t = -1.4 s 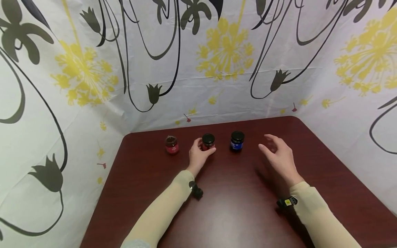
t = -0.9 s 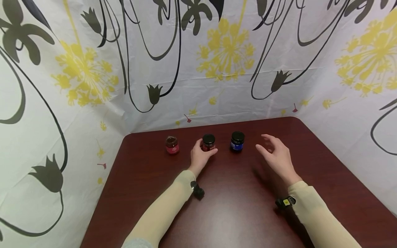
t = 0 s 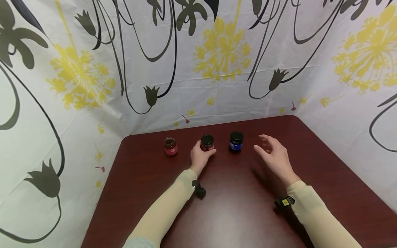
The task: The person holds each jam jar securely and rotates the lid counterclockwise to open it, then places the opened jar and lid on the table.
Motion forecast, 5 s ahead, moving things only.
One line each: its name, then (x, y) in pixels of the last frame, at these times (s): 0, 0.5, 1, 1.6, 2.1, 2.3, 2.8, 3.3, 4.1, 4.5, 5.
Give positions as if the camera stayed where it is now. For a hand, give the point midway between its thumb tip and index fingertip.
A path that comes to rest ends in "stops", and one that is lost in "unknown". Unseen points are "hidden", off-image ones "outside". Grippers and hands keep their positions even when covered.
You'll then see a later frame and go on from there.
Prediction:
glass jam jar with red label: (207, 144) (207, 144) (207, 144) (207, 144) (206, 143) (205, 143) (201, 144) (199, 147) (197, 149) (197, 150) (196, 152)
black jar lid with white inside: (207, 139) (207, 139) (207, 139) (207, 139) (207, 137) (205, 137) (202, 139) (200, 140) (200, 142) (200, 145) (200, 146)
left hand: (213, 145) (213, 146) (212, 146) (213, 146) (212, 145) (211, 145) (206, 147) (204, 149) (202, 152) stops

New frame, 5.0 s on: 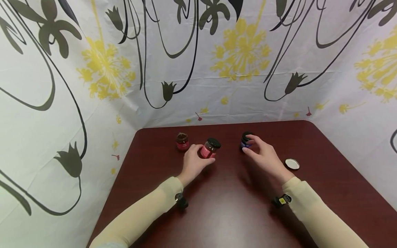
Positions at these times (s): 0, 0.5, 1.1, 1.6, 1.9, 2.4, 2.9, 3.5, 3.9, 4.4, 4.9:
glass jam jar with red label: (209, 149) (211, 151) (213, 153) (213, 154) (215, 155) (216, 158) (217, 159) (218, 161) (218, 163) (219, 165) (220, 166)
black jar lid with white inside: (213, 143) (216, 144) (217, 147) (219, 148) (221, 150) (223, 152) (223, 153) (225, 155) (224, 158) stops
left hand: (214, 152) (215, 154) (217, 156) (218, 158) (220, 159) (221, 161) (222, 164) (223, 165) (224, 167) (226, 167) (226, 169)
right hand: (249, 142) (245, 142) (239, 143) (236, 144) (234, 146) (231, 150) (229, 153) (228, 153) (227, 156) stops

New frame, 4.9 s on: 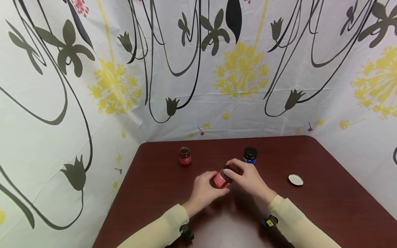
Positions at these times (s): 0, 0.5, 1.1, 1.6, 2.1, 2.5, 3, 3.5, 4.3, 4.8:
glass jam jar with red label: (222, 178) (225, 180) (227, 179) (228, 180) (228, 181) (228, 182) (228, 182) (228, 184) (228, 186) (225, 188)
black jar lid with white inside: (228, 173) (230, 174) (233, 174) (233, 175) (234, 175) (234, 175) (234, 176) (233, 178) (233, 180) (231, 182)
left hand: (228, 181) (231, 184) (235, 185) (236, 186) (236, 186) (235, 186) (235, 187) (234, 188) (233, 191) (232, 193)
right hand: (230, 170) (231, 171) (234, 170) (236, 171) (236, 171) (235, 172) (235, 172) (235, 173) (235, 177) (233, 179)

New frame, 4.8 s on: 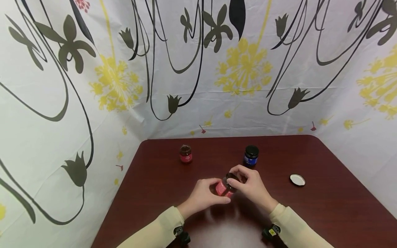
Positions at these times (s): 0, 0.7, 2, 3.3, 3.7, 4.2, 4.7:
glass jam jar with red label: (226, 187) (226, 188) (225, 191) (225, 194) stops
black jar lid with white inside: (231, 181) (231, 182) (230, 185) (232, 187) (232, 187) (241, 178) (243, 177)
left hand: (232, 192) (231, 193) (230, 196) (231, 199) stops
right hand: (233, 178) (232, 180) (232, 182) (234, 185) (234, 186) (243, 177) (245, 176)

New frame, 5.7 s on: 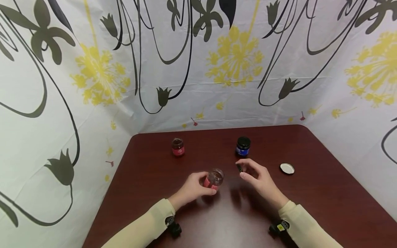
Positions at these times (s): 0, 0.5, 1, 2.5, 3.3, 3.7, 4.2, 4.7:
glass jam jar with red label: (214, 180) (211, 176) (209, 173) (205, 165) (201, 160) (200, 158) (198, 154) (197, 150)
black jar lid with white inside: (240, 168) (243, 171) (246, 173) (261, 178) (267, 181) (276, 184) (285, 185) (291, 183)
left hand: (219, 184) (216, 180) (214, 177) (211, 168) (208, 162) (207, 160) (205, 156) (204, 153)
right hand: (243, 169) (246, 170) (249, 173) (265, 178) (272, 182) (282, 184) (291, 185) (298, 184)

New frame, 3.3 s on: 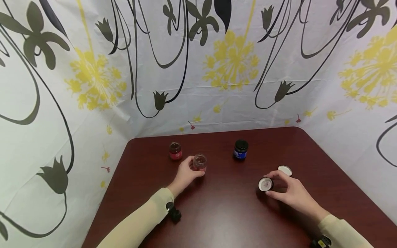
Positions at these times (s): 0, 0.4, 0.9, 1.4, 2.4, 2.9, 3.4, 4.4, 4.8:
glass jam jar with red label: (199, 163) (197, 161) (196, 157) (195, 154) (194, 149) stops
black jar lid with white inside: (265, 184) (275, 187) (284, 187) (289, 185) (301, 179) (302, 177) (302, 176) (303, 178) (304, 179)
left hand: (206, 166) (205, 163) (203, 159) (202, 156) (200, 151) stops
right hand: (271, 185) (280, 187) (290, 187) (296, 186) (308, 180) (309, 180) (309, 180) (310, 184) (307, 180)

